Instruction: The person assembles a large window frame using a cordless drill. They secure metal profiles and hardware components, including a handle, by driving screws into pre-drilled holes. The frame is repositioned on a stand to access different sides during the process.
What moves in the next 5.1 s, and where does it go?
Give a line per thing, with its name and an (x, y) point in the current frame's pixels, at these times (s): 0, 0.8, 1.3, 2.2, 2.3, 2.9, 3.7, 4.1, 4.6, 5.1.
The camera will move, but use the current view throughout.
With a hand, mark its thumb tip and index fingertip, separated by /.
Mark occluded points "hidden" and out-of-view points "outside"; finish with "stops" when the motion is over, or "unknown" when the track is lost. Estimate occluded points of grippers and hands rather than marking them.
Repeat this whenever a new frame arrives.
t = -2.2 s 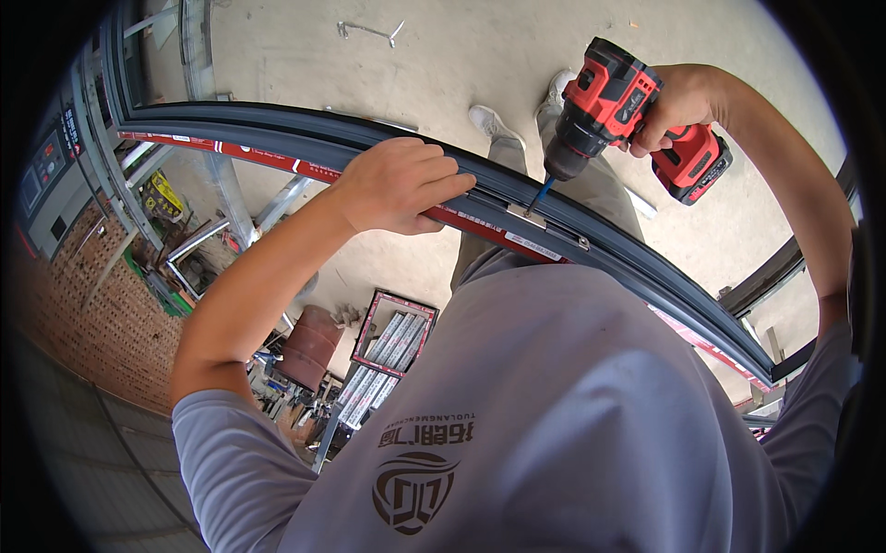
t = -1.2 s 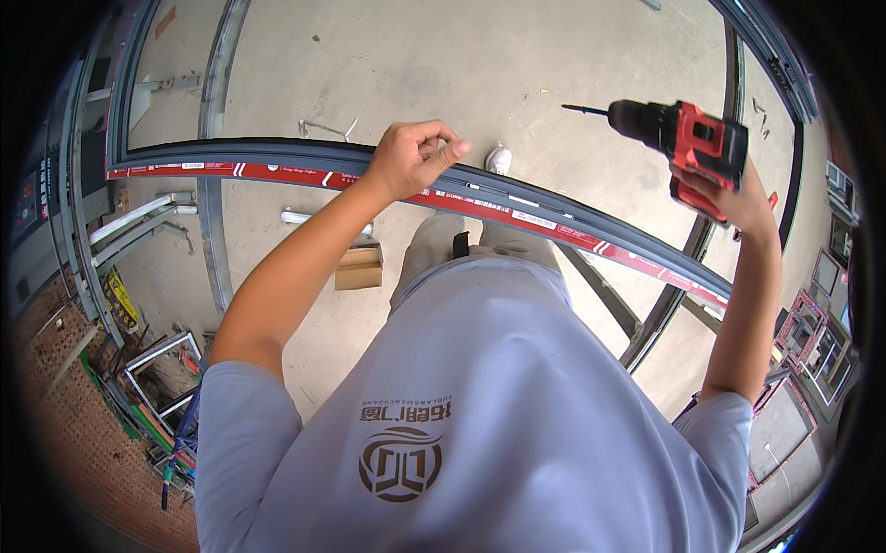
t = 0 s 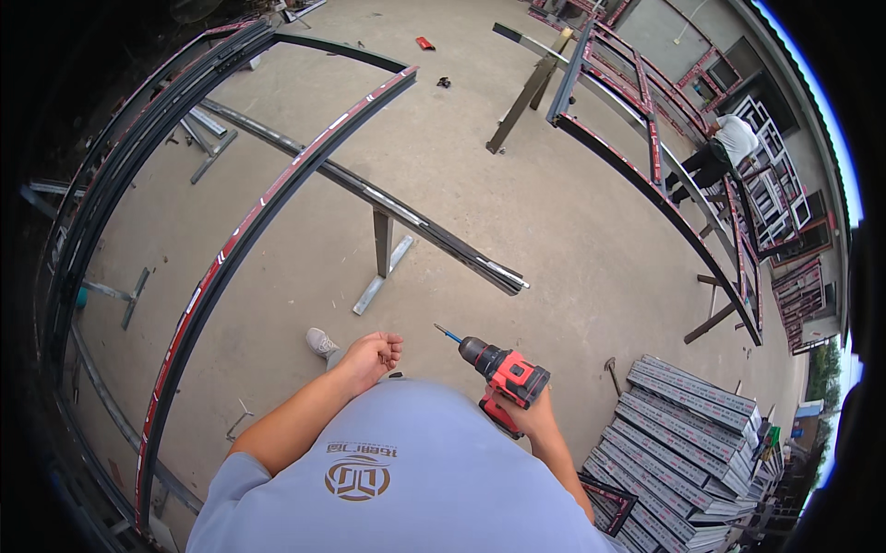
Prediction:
red and black cordless drill: (512, 377) (599, 392) (627, 338) (602, 155) (609, 143) (519, 74) (389, 20) (329, 5) (286, 28) (292, 49)
left hand: (388, 352)/(399, 342) (541, 319)/(541, 320) (565, 286)/(563, 287) (615, 180)/(603, 155) (613, 171)/(603, 146) (535, 87)/(531, 79) (405, 25)/(399, 22) (342, 4)/(335, 7) (296, 25)/(292, 30) (294, 46)/(303, 49)
right hand: (490, 392)/(496, 384) (579, 389)/(585, 388) (614, 340)/(616, 337) (614, 167)/(604, 146) (614, 153)/(602, 136) (558, 65)/(530, 54) (468, 43)/(463, 47) (409, 34)/(406, 38) (313, 33)/(309, 36) (247, 44)/(248, 52)

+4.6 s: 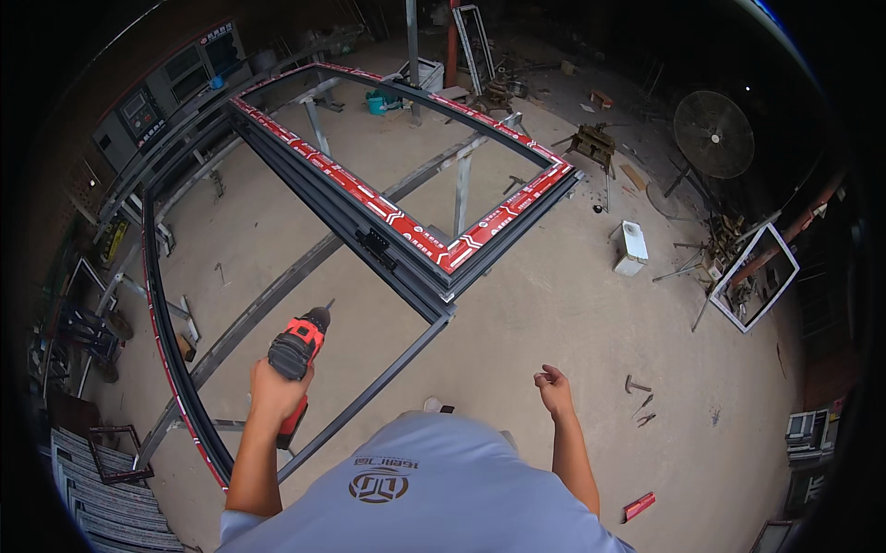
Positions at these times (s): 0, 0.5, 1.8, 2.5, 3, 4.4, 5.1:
red and black cordless drill: (296, 351) (290, 366) (356, 413) (362, 407) (369, 384) (425, 513) outside
red-taped window sash with handle: (415, 91) (415, 91) (402, 88) (405, 63) outside outside (152, 23)
left hand: (306, 369)/(299, 362) (312, 368)/(306, 384) (376, 405)/(372, 411) (383, 403)/(382, 409) (393, 386)/(388, 391) (433, 495)/(426, 503) outside
right hand: (536, 378)/(543, 369) (559, 254)/(551, 259) (556, 202)/(537, 197) (571, 178)/(552, 173) (606, 72)/(572, 49) outside (150, 43)/(101, 103)

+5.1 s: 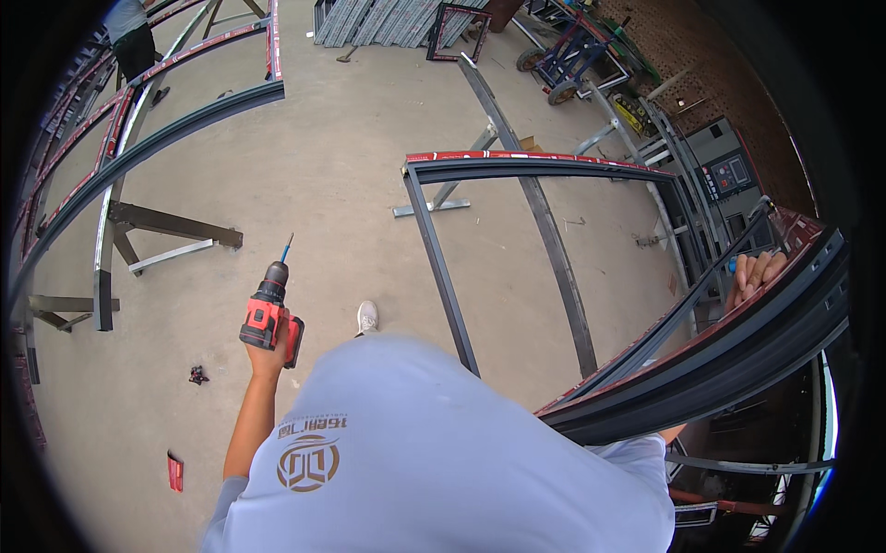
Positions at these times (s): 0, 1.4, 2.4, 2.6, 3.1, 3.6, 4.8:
red and black cordless drill: (264, 319) (287, 296) (301, 198) (305, 156) (313, 73) (344, 27) (447, 18)
red-taped window sash with handle: (789, 228) (597, 173) (601, 180) (609, 182) (616, 180) stops
left hand: (285, 314)/(278, 315) (315, 293)/(307, 289) (316, 212)/(316, 205) (315, 168)/(315, 163) (329, 78)/(325, 80) (357, 33)/(353, 32) (450, 22)/(451, 22)
right hand: (773, 312)/(766, 281) (449, 215)/(449, 233) (501, 191)/(484, 202) (503, 199)/(489, 212) (503, 159)/(528, 164) (479, 80)/(491, 83) (452, 107)/(452, 115)

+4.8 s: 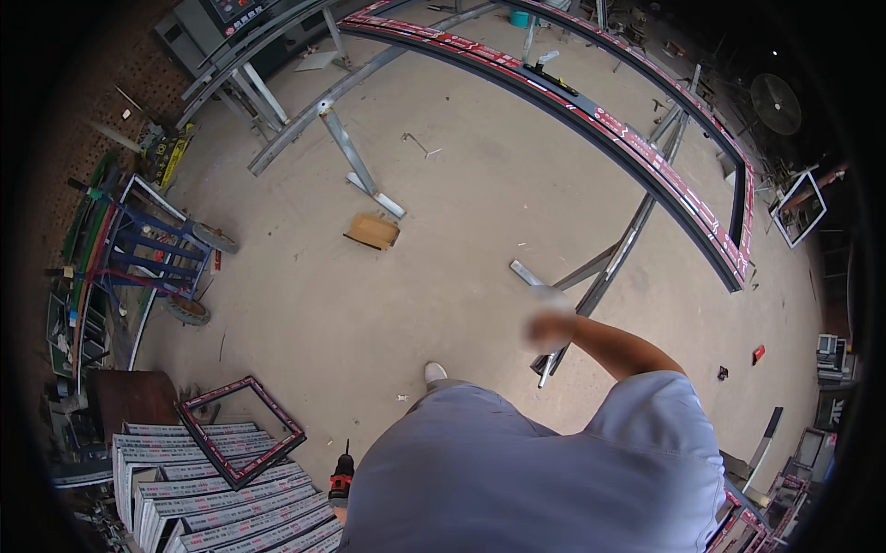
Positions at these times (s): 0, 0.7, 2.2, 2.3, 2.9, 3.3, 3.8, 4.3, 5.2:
red and black cordless drill: (342, 487) (287, 323) (362, 156) (362, 155) (390, 161) (391, 166) (385, 160) stops
red-taped window sash with handle: (554, 83) (554, 83) (543, 87) (543, 87) (552, 96) (548, 101) (544, 103) (554, 110) (556, 114)
left hand: (346, 476)/(337, 475) (307, 322)/(300, 319) (367, 166)/(357, 170) (368, 165)/(358, 169) (402, 165)/(391, 174) stops
right hand: (527, 345)/(531, 338) (465, 294)/(475, 292) (497, 62)/(501, 64) (495, 63)/(499, 67) (490, 61)/(507, 81) (491, 66)/(506, 82) (494, 65)/(508, 83) stops

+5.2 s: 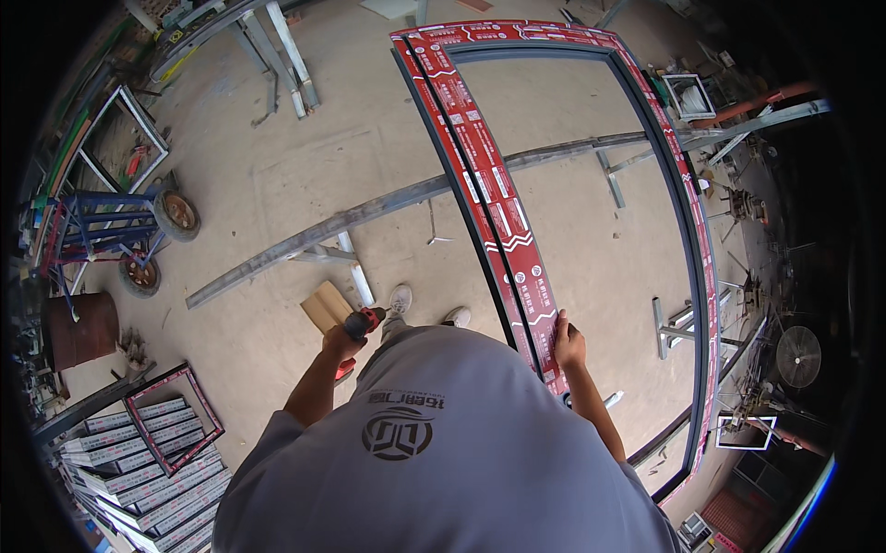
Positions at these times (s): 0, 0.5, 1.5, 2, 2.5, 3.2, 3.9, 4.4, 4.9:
red and black cordless drill: (360, 325) (340, 322) (438, 354) (424, 426) (419, 405) stops
red-taped window sash with handle: (565, 398) (552, 409) (574, 414) (574, 414) (574, 414) (574, 414) (575, 424) (568, 382) (581, 386)
left hand: (366, 344)/(355, 333) (350, 339)/(339, 329) (427, 357)/(436, 345) (414, 415)/(425, 412) (375, 345)/(374, 340) (404, 369)/(395, 359) (542, 417)/(553, 404) (554, 343)/(548, 316) (571, 343)/(555, 318)
right hand: (564, 313)/(556, 331) (561, 313)/(555, 330) (466, 391)/(446, 385) (430, 429)/(421, 426) (414, 398)/(410, 411) (430, 403)/(427, 396) (473, 424)/(462, 422) (522, 401)/(522, 386) (528, 399)/(523, 381)

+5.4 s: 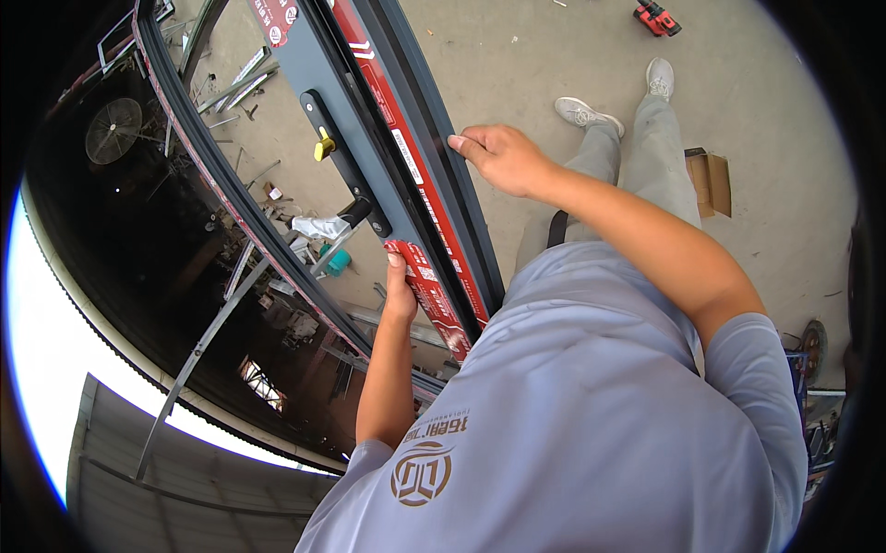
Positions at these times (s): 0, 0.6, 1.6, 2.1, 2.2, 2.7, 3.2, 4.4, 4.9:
red-taped window sash with handle: (346, 169) (350, 165) (362, 183) (360, 160) (362, 152) (358, 164) (375, 148) (377, 149) (376, 155)
left hand: (387, 255)/(417, 239) (395, 248)/(425, 232) (509, 341)/(523, 342) (495, 341)/(507, 300) (492, 341)/(499, 303) (485, 350)/(497, 313) (494, 361)/(505, 313) (486, 347)/(493, 313) (497, 340)/(502, 301)
right hand: (453, 140)/(474, 165) (450, 140)/(469, 162) (405, 215)/(446, 204) (397, 250)/(406, 225) (401, 246)/(410, 220) (425, 253)/(430, 224) (454, 262)/(463, 211) (455, 250)/(462, 206) (453, 249)/(457, 205)

